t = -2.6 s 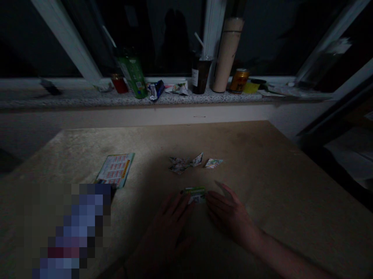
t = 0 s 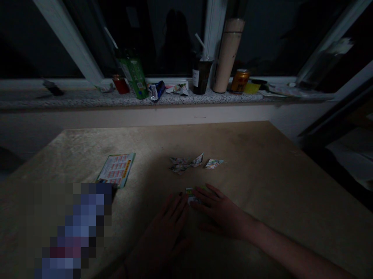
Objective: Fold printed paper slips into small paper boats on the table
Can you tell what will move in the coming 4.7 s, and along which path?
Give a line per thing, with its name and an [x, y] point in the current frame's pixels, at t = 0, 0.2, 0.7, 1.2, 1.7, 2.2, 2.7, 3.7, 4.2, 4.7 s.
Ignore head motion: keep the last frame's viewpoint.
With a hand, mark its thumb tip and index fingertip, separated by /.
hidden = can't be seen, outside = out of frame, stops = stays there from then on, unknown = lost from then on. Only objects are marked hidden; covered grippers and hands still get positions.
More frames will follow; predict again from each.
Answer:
left hand: [189, 238]/[192, 207] [188, 236]/[192, 208] [193, 238]/[192, 200] [196, 243]/[193, 200] [193, 242]/[196, 203] [194, 235]/[193, 207] [196, 221]/[200, 197] [193, 219]/[195, 193] [187, 203]/[190, 190] [188, 206]/[196, 199]
right hand: [201, 228]/[190, 205] [202, 229]/[190, 206] [200, 229]/[190, 206] [209, 216]/[199, 207] [213, 207]/[206, 202] [211, 214]/[203, 205] [210, 210]/[204, 207] [197, 224]/[194, 204] [200, 204]/[195, 203] [203, 201]/[193, 190]

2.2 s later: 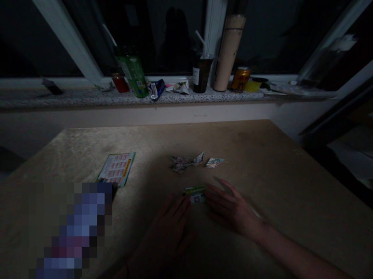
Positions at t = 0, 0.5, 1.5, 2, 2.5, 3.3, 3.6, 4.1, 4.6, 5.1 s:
left hand: [195, 233]/[194, 206] [196, 220]/[200, 196] [193, 218]/[195, 192] [187, 202]/[190, 189] [189, 205]/[197, 198] [190, 209]/[198, 199] [192, 220]/[196, 198] [191, 234]/[195, 200] [192, 238]/[198, 203] [192, 242]/[199, 203]
right hand: [211, 212]/[204, 204] [210, 208]/[205, 206] [198, 223]/[194, 203] [200, 203]/[195, 202] [204, 200]/[193, 189] [208, 202]/[198, 195] [209, 204]/[201, 195] [208, 204]/[200, 198] [210, 206]/[201, 198] [203, 194]/[204, 192]

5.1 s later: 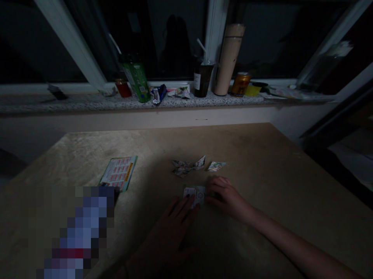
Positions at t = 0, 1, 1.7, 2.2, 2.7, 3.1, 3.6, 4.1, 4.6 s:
right hand: [206, 199]/[206, 196] [200, 190]/[202, 190] [200, 190]/[202, 190] [201, 189]/[202, 189] [200, 189]/[201, 189] [200, 190]/[201, 189] [200, 189]/[201, 189] [199, 190]/[201, 189] [208, 217]/[202, 204]

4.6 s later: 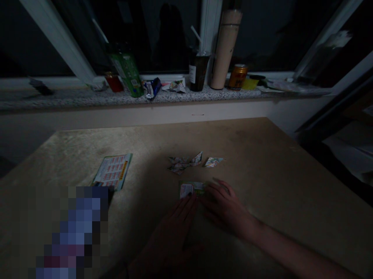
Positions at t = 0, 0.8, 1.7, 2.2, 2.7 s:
left hand: [201, 247]/[200, 203] [199, 248]/[199, 202] [199, 248]/[199, 203] [202, 248]/[201, 204] [202, 239]/[202, 203]
right hand: [205, 213]/[199, 201] [209, 201]/[203, 194] [210, 199]/[204, 190] [210, 211]/[198, 194] [210, 214]/[197, 199]

